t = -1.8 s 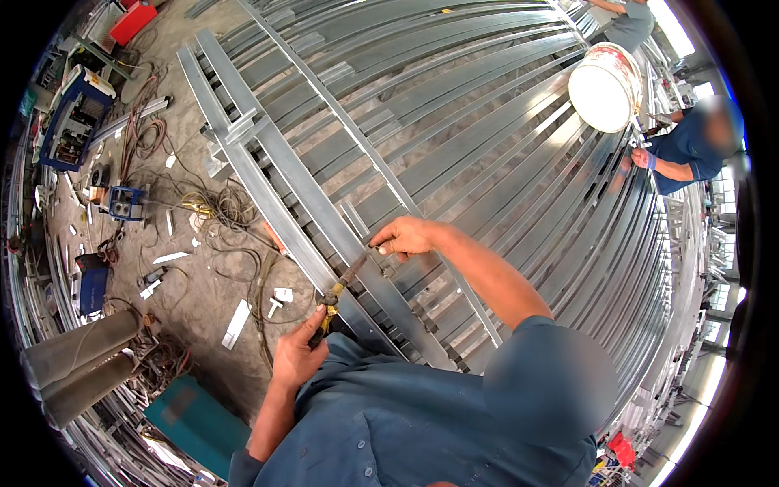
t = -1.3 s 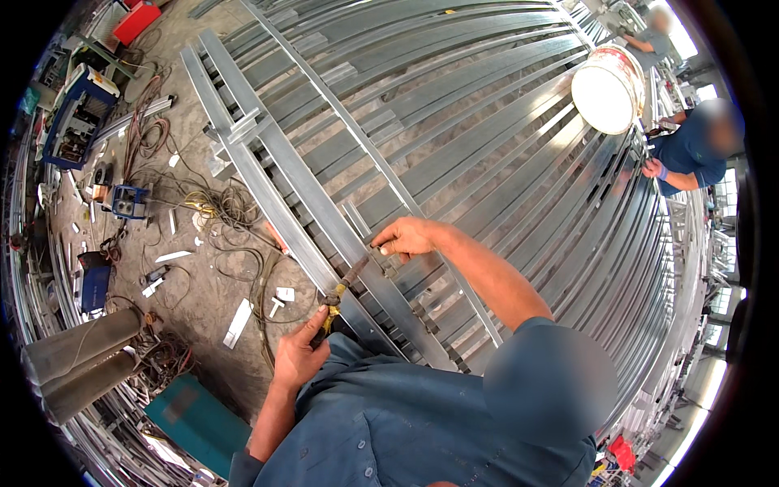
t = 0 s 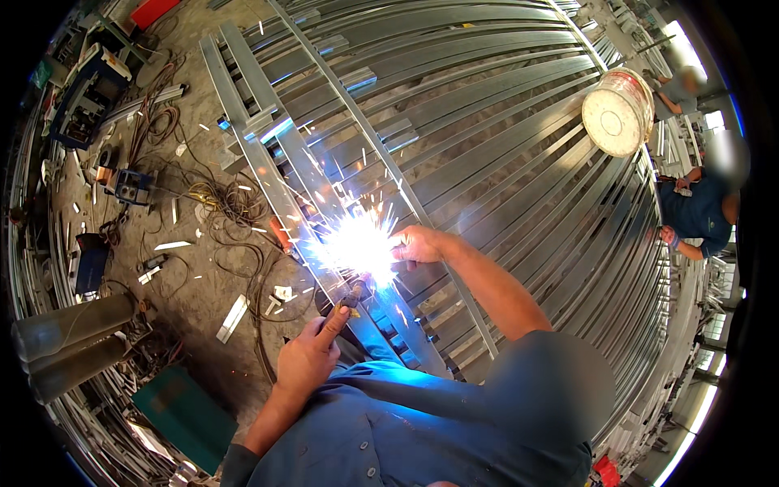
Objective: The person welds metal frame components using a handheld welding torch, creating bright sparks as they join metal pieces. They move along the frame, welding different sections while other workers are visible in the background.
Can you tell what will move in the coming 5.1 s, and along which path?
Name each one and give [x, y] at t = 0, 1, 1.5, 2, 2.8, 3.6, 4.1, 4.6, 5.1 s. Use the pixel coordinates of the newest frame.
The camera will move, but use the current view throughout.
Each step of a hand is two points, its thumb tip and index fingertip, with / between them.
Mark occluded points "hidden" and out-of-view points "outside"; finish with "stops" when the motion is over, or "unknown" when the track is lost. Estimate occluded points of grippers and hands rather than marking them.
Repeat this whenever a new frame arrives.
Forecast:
welding torch with yellow tape and black hose: [347, 301] [351, 303] [353, 301] [321, 301] [297, 247] [217, 212] [225, 218] [198, 247] [195, 247]
short square metal tube: [365, 219] [365, 219] [365, 219] [365, 219] [365, 219] [281, 238] [261, 291] [249, 310] [237, 321]
left hand: [330, 345]/[344, 310] [334, 345]/[346, 313] [330, 347]/[346, 312] [311, 346]/[316, 315] [282, 292]/[287, 251] [217, 266]/[212, 222] [227, 267]/[216, 223] [210, 293]/[203, 255] [205, 289]/[197, 256]
right hand: [390, 257]/[383, 256] [394, 259]/[385, 254] [391, 259]/[385, 251] [384, 221]/[392, 217] [357, 220]/[367, 215] [301, 213]/[300, 207] [271, 270]/[268, 260] [262, 297]/[260, 283] [250, 315]/[249, 300]

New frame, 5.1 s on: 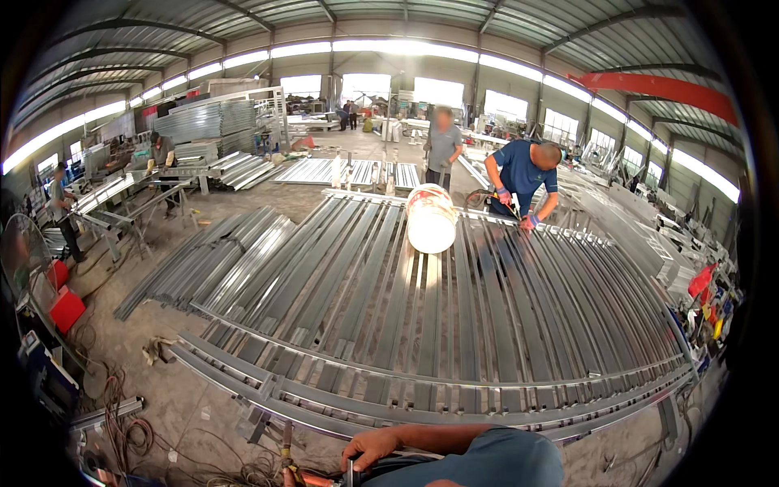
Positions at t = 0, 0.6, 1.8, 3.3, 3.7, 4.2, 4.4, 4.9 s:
welding torch with yellow tape and black hose: [287, 463] [284, 447] [310, 441] [326, 435] [341, 440] [343, 442] [342, 445] [348, 441]
short square metal tube: [352, 472] [339, 448] [364, 399] [362, 401] [364, 400] [359, 395] stops
left hand: [313, 484]/[293, 467] [309, 468]/[285, 452] [326, 467]/[306, 445] [341, 456]/[324, 438] [356, 463]/[340, 444] [358, 469]/[340, 447] [356, 469]/[339, 448] [361, 467]/[345, 446]
right hand: [355, 470]/[345, 471] [344, 449]/[333, 452] [366, 403]/[361, 400] [358, 400]/[359, 406] stops

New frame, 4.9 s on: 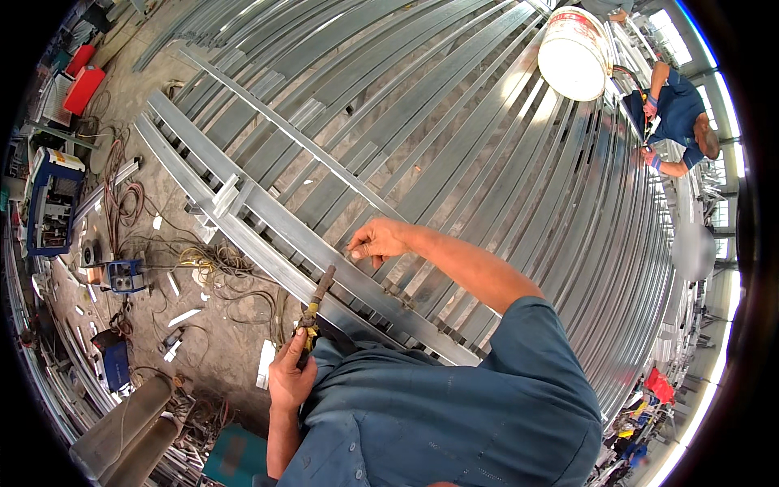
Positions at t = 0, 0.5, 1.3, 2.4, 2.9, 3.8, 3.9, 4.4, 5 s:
welding torch with yellow tape and black hose: [309, 317] [311, 316] [318, 316] [305, 317] [287, 297] [295, 278] [292, 276] [289, 288] [289, 300]
short square metal tube: [354, 253] [353, 253] [362, 252] [354, 254] [388, 230] [370, 229] [364, 231] [364, 256] [362, 255]
left hand: [310, 359]/[301, 328] [312, 356]/[305, 324] [318, 356]/[310, 324] [306, 356]/[297, 324] [293, 337]/[280, 303] [303, 321]/[290, 292] [299, 313]/[285, 284] [292, 323]/[279, 294] [296, 340]/[282, 310]
right hand: [351, 254]/[351, 252] [351, 253]/[353, 253] [356, 253]/[358, 251] [350, 261]/[351, 253] [388, 226]/[384, 222] [361, 221]/[370, 219] [355, 231]/[366, 222] [366, 264]/[353, 248] [364, 264]/[354, 251]

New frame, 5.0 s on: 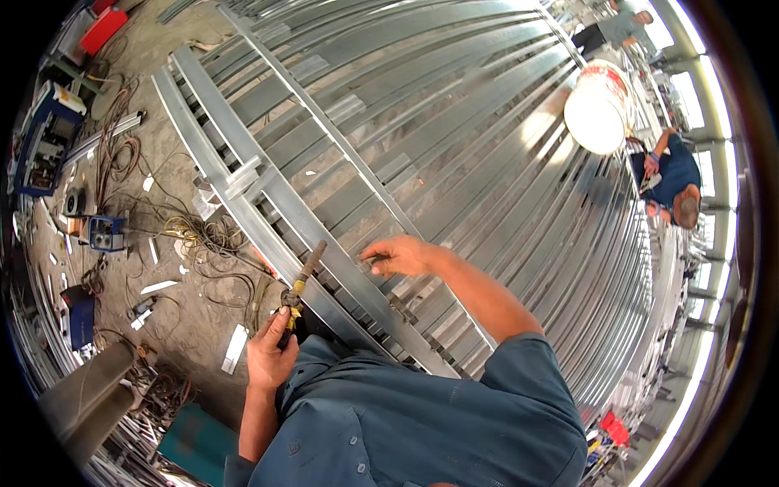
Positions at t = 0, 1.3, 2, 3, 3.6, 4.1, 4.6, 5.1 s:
welding torch with yellow tape and black hose: [292, 297] [297, 306] [322, 319] [332, 315] [333, 313] [336, 315] stops
left hand: [291, 339]/[285, 307] [295, 345]/[288, 312] [313, 361]/[314, 328] [320, 358]/[324, 324] [324, 356]/[329, 321] stops
right hand: [372, 272]/[362, 257] [358, 261]/[356, 261] [366, 260]/[364, 257] [371, 260]/[368, 257] [377, 260]/[372, 259] [373, 258]/[370, 257] [371, 260]/[368, 257] [388, 259]/[378, 255]

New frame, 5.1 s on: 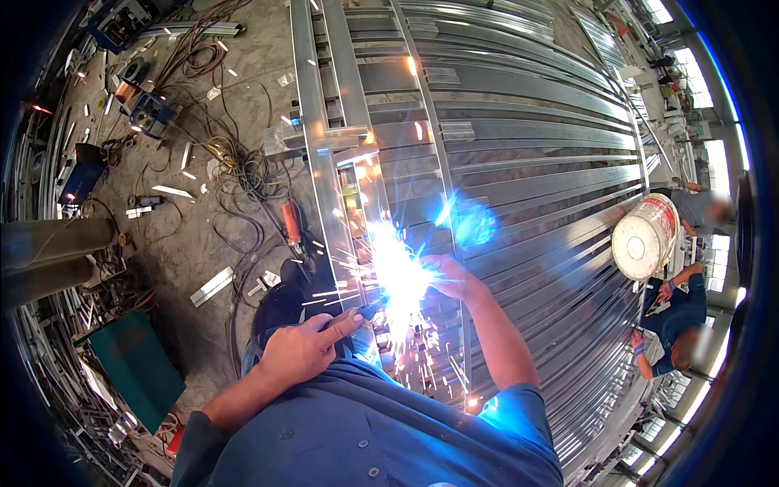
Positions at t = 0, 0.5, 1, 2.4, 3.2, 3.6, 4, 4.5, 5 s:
welding torch with yellow tape and black hose: [368, 312] [369, 314] [365, 314] hidden [69, 319] [31, 200] [29, 174] hidden hidden
right hand: [421, 281]/[413, 273] [414, 276]/[407, 268] [414, 275]/[419, 268] [269, 351]/[276, 346] [265, 334]/[272, 332] [179, 119]/[193, 123] [193, 47]/[202, 47] [218, 38]/[229, 55] [260, 12]/[261, 28]

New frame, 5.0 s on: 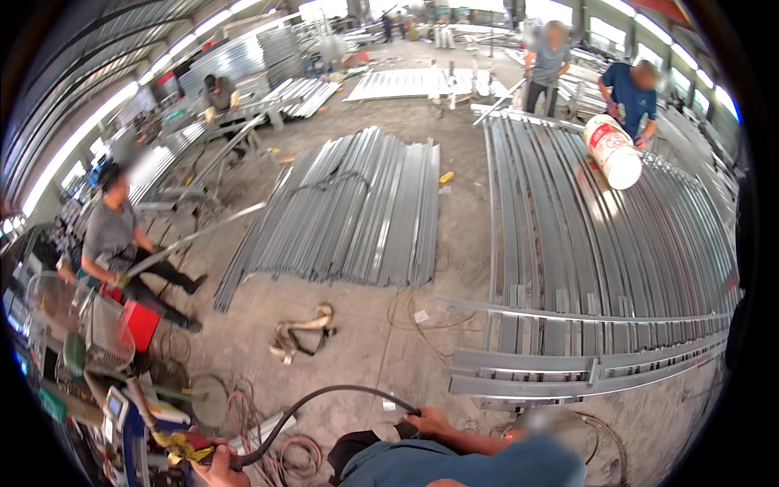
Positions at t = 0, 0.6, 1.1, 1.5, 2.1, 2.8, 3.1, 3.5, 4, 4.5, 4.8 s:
welding torch with yellow tape and black hose: [180, 447] [233, 206] [272, 141] [333, 116] [371, 70] [401, 53] [416, 43] [461, 54] [471, 49] [495, 67] [498, 81]
left hand: [222, 444]/[215, 443] [245, 220]/[243, 206] [284, 150]/[281, 145] [343, 123]/[340, 121] [378, 74]/[376, 73] [409, 58]/[404, 57] [423, 49]/[419, 47] [463, 59]/[464, 59] [472, 52]/[473, 53] [491, 69]/[492, 70] [496, 86]/[496, 87]
right hand: [404, 416]/[412, 418] [356, 331]/[361, 346] [375, 251]/[379, 265] [407, 259]/[416, 265] [430, 170]/[433, 184] [451, 125]/[454, 136] [455, 126]/[457, 137] [459, 145]/[459, 154] [465, 124]/[465, 130] [476, 108]/[476, 113] [479, 93]/[477, 97]

